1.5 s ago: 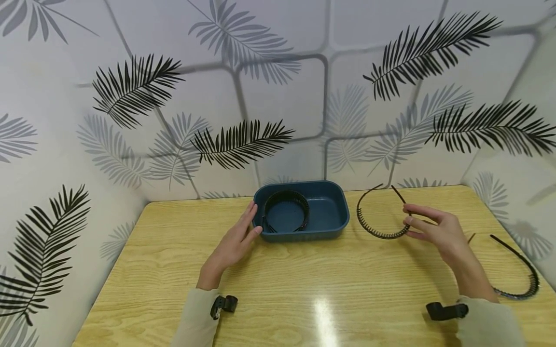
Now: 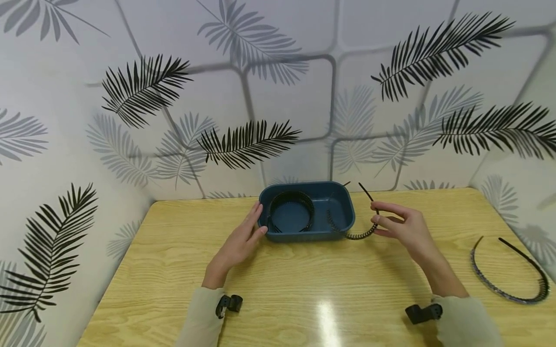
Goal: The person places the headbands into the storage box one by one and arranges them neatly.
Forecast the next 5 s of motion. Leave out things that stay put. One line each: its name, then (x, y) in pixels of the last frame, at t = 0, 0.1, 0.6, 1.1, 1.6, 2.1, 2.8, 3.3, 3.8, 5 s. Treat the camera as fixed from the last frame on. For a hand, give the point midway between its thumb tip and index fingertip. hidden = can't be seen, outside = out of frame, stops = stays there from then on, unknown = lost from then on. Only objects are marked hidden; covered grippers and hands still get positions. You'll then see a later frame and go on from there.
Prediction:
black toothed headband: (353, 214) (350, 214) (331, 207) (310, 202) (297, 203) (292, 206) (291, 208) stops
right hand: (369, 208) (365, 207) (348, 201) (327, 196) (316, 197) (310, 199) (307, 200) stops

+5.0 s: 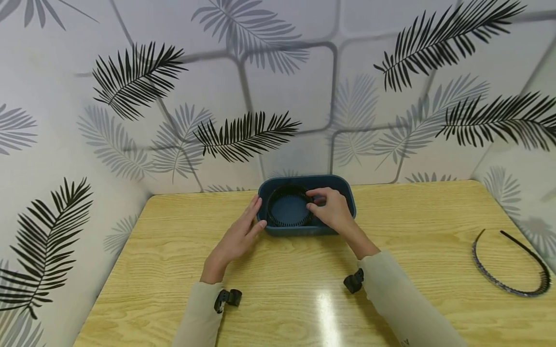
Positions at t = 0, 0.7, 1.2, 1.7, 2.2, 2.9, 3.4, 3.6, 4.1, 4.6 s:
right hand: (306, 197) (317, 195) (331, 197) (353, 201) (375, 204) (420, 210) (447, 225) (460, 230) (490, 241) (512, 252)

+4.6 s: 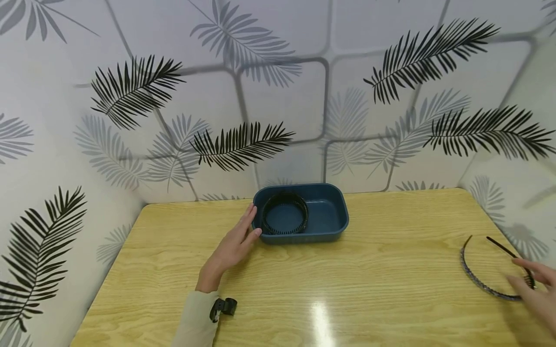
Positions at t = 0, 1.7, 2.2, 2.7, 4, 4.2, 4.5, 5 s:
black headband with grey-blue decoration: (498, 270) (492, 273) (489, 273) (484, 267) (445, 249) (439, 245) (431, 240) (416, 232)
right hand: (498, 256) (500, 265) (496, 266) (488, 261) (451, 246) (446, 242) (437, 237) (425, 229)

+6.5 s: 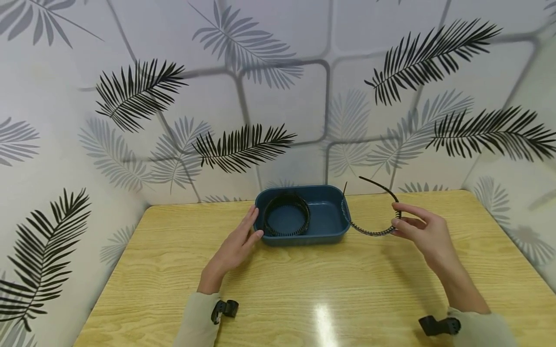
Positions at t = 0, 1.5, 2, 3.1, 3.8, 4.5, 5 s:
black headband with grey-blue decoration: (373, 208) (315, 202) (300, 205) (286, 212) stops
right hand: (385, 210) (332, 202) (317, 205) (304, 207) stops

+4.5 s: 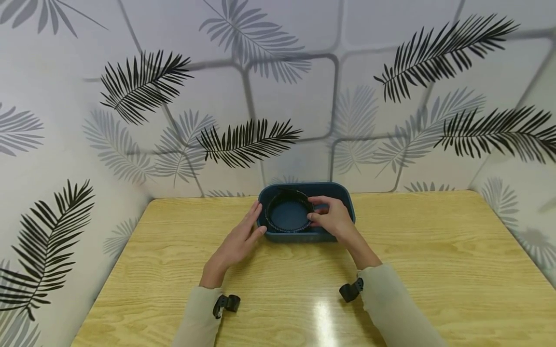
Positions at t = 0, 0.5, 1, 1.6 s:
right hand: (307, 205) (310, 204) (321, 203) unknown

